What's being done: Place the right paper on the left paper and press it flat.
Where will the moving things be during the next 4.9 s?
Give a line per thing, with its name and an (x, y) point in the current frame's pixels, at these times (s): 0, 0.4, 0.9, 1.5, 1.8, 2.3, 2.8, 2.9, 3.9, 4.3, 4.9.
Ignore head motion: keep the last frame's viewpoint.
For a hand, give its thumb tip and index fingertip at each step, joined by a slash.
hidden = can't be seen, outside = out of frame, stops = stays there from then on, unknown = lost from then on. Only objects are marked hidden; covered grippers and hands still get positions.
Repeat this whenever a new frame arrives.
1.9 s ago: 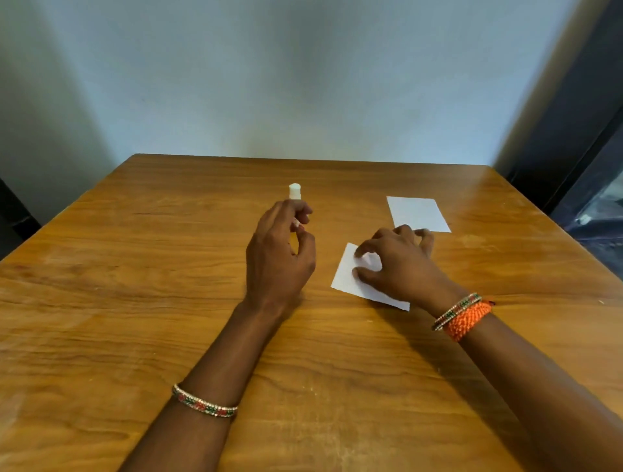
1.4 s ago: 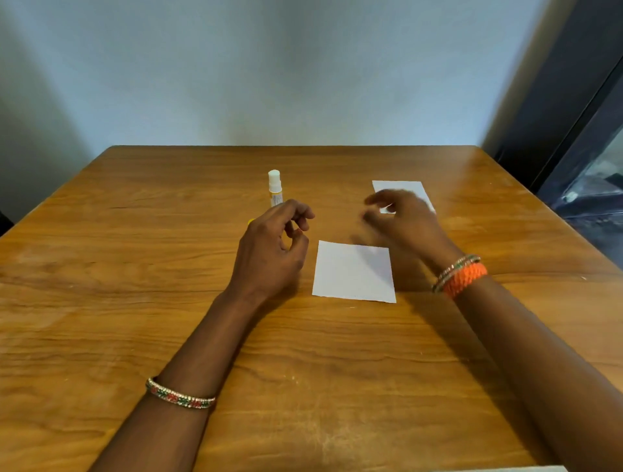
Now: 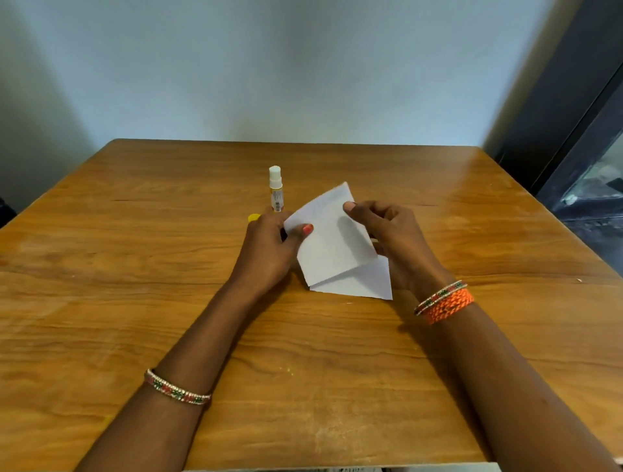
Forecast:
white paper square: (331, 236) (376, 214) (351, 244) (350, 251) (348, 253) (347, 259) stops
left hand: (310, 218)/(309, 218) (319, 255)/(324, 221) (313, 253)/(307, 229) (308, 257)/(312, 233) (308, 258)/(313, 233) (308, 259)/(312, 234) (312, 256)/(313, 232) (313, 258)/(313, 231) (312, 259)/(311, 230) (311, 260)/(311, 231) (326, 263)/(320, 231)
right hand: (345, 206)/(343, 215) (390, 211)/(392, 219) (365, 225)/(374, 241) (365, 233)/(370, 245) (362, 234)/(369, 248) (360, 237)/(367, 252) stops

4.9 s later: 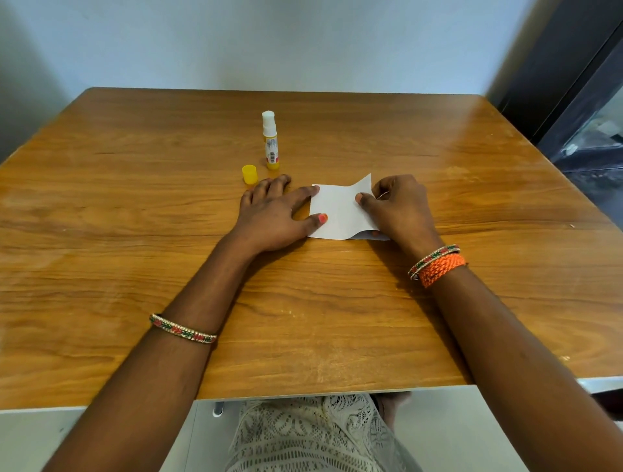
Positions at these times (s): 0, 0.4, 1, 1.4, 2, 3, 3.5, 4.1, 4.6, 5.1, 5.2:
right hand: (359, 191)/(369, 201) (379, 195)/(400, 199) (331, 200)/(342, 179) (380, 183)/(380, 188) (366, 191)/(372, 188) (359, 198)/(384, 176) (360, 196)/(384, 163) (333, 212)/(335, 181) (349, 218)/(376, 188) (356, 238)/(366, 201) (353, 234)/(367, 198)

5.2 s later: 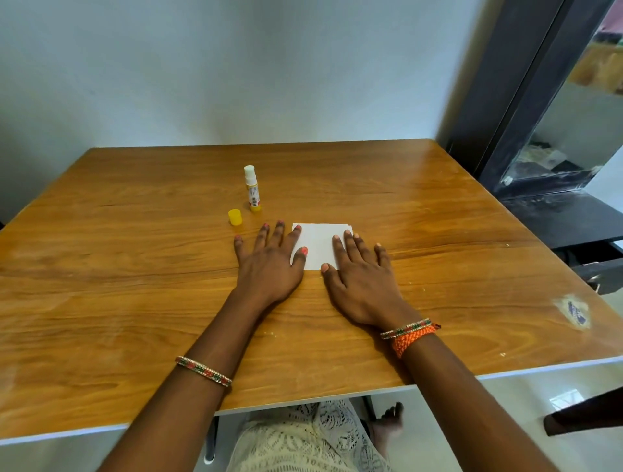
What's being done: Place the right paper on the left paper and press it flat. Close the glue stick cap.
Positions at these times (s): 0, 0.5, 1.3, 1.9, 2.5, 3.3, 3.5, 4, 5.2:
white paper square: (322, 245) (322, 245) (322, 245) (317, 226) (357, 228) (364, 228) stops
glue stick: (252, 189) (252, 189) (252, 189) (252, 189) (252, 189) (256, 183) (263, 178) (250, 181) (256, 180)
left hand: (304, 245)/(297, 220) (303, 243)/(292, 217) (304, 220)/(296, 207) (301, 210)/(292, 200) (331, 227)/(326, 226) (246, 187)/(236, 175) (255, 187)/(252, 177) (255, 180)/(255, 176) (262, 181)/(256, 171)
right hand: (324, 263)/(336, 231) (311, 239)/(328, 210) (312, 222)/(327, 197) (315, 213)/(339, 191) (374, 220)/(391, 197) (253, 194)/(258, 193) (256, 194)/(259, 188) (263, 198)/(271, 196) (278, 189)/(273, 190)

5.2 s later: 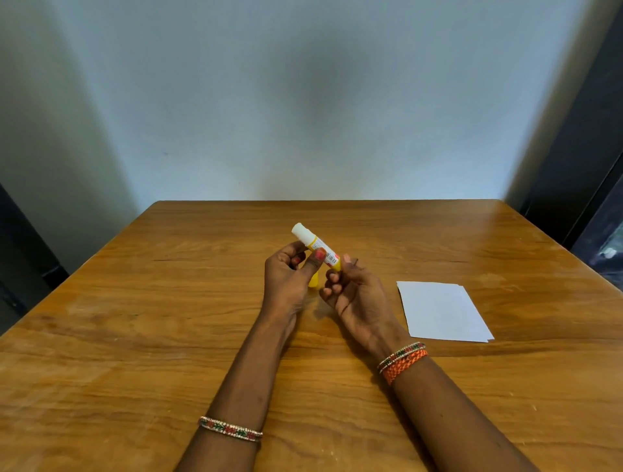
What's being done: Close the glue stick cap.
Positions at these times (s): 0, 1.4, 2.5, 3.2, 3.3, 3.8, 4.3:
left hand: (323, 249)/(317, 236) (330, 260)/(329, 244) (318, 252)/(318, 245) (320, 247)/(314, 241) (323, 248)/(317, 241) (326, 240)/(326, 248) (317, 237)/(321, 244)
right hand: (339, 257)/(334, 258) (340, 255)/(325, 259) (339, 255)/(330, 259) (334, 263)/(340, 256) (346, 248)/(336, 256) (340, 252)/(345, 251) (322, 257)/(332, 255)

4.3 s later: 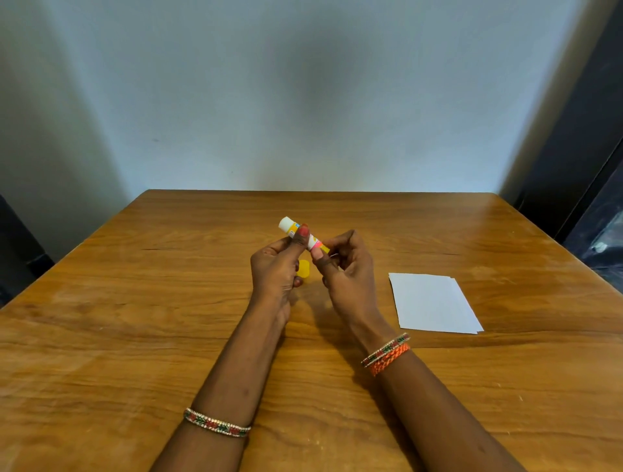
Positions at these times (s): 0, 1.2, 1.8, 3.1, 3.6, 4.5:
glue stick: (304, 236) (293, 243) (285, 248) (305, 260) (308, 263) (303, 246)
yellow glue stick cap: (303, 269) (303, 269) (303, 269) (323, 253) (320, 255) (304, 228)
left hand: (307, 227)/(312, 234) (293, 225)/(296, 249) (290, 232)/(287, 251) (305, 261)/(298, 252) (314, 263)/(305, 261) (315, 239)/(309, 244)
right hand: (313, 246)/(323, 245) (299, 254)/(308, 248) (305, 270)/(302, 253) (324, 255)/(327, 239) (325, 255)/(325, 239) (340, 265)/(337, 227)

